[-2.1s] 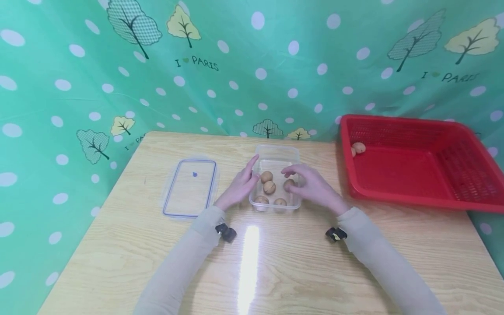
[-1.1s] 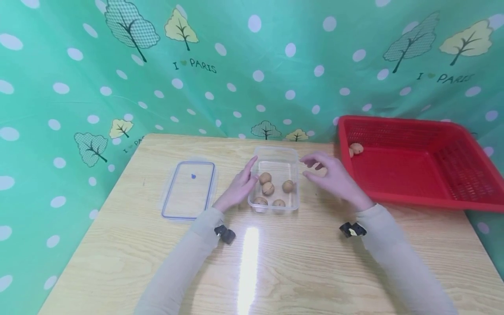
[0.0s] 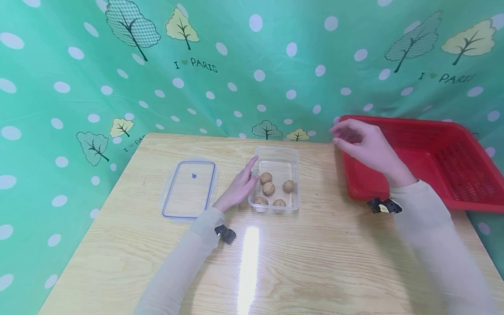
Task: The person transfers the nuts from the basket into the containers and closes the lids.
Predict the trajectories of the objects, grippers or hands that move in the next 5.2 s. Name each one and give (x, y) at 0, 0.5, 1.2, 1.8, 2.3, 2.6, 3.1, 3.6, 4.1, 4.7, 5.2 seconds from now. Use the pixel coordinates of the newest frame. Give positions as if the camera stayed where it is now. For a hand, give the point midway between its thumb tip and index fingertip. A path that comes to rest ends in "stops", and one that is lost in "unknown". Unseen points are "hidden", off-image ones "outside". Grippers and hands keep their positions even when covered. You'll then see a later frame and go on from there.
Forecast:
large walnut: (357, 148) (357, 148) (357, 148) (357, 148) (357, 148) (357, 149) (360, 151) (358, 145) (361, 137) (360, 127) (358, 126)
right hand: (332, 136) (341, 127) (355, 121) (364, 133) (360, 146) (358, 149) (358, 151) (358, 145) (361, 137) (359, 126) (356, 125)

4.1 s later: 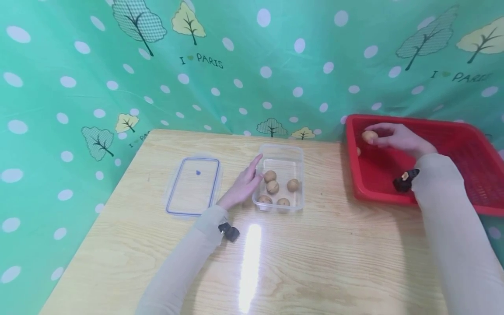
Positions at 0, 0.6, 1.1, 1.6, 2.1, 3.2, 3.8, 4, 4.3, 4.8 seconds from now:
large walnut: (370, 136) (369, 126) (367, 124) (360, 131) (347, 141) (324, 164) (306, 179) (300, 181) (293, 184) (290, 189)
right hand: (369, 137) (368, 125) (365, 124) (357, 131) (344, 141) (321, 165) (303, 180) (297, 183) (289, 186) (287, 191)

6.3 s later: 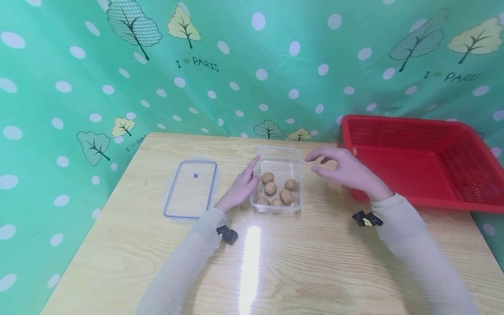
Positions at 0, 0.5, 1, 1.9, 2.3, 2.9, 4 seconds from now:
small walnut: (354, 151) (354, 151) (354, 151) (354, 151) (354, 151) (358, 149) (363, 135)
right hand: (308, 166) (328, 146) (350, 125) (358, 138) (353, 151) (355, 150) (365, 133)

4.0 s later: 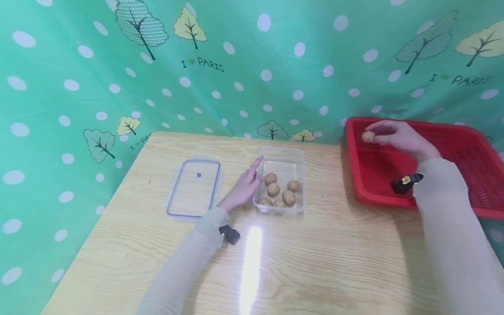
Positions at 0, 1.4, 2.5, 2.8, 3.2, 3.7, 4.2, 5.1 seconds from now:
small walnut: (368, 136) (339, 133) (301, 164) (293, 175) (288, 181) (283, 185) stops
left hand: (260, 166) (260, 166) (260, 167) (260, 167) (260, 167) (260, 167) (259, 166) (231, 167)
right hand: (369, 135) (337, 131) (299, 165) (290, 176) (284, 182) (284, 182) (294, 179) (272, 189)

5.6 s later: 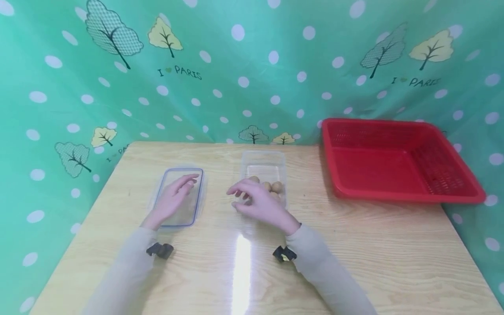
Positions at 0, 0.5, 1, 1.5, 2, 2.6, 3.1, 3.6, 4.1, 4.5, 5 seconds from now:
clear lid with blue rim: (178, 197) (178, 197) (178, 197) (177, 197) (178, 195) (182, 185) (183, 173) (181, 168) (183, 172) (190, 179) (193, 182)
left hand: (190, 179) (155, 184) (138, 187) (139, 185) (142, 187) (147, 179) (142, 173) (136, 172) (140, 185) (149, 193) (157, 185)
right hand: (227, 201) (205, 211) (195, 202) (197, 194) (200, 191) (205, 182) (204, 176) (205, 176) (213, 173) (212, 180) (219, 178)

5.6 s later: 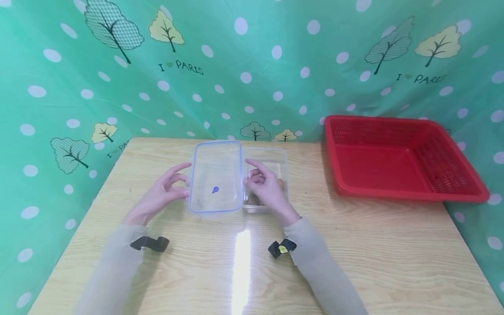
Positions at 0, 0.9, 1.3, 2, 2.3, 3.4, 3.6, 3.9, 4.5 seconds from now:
clear lid with blue rim: (217, 177) (260, 172) (264, 176) stops
left hand: (185, 179) (230, 171) (234, 174) (235, 176) (237, 174) (239, 174) stops
right hand: (242, 171) (285, 167) (289, 171) (287, 173) stops

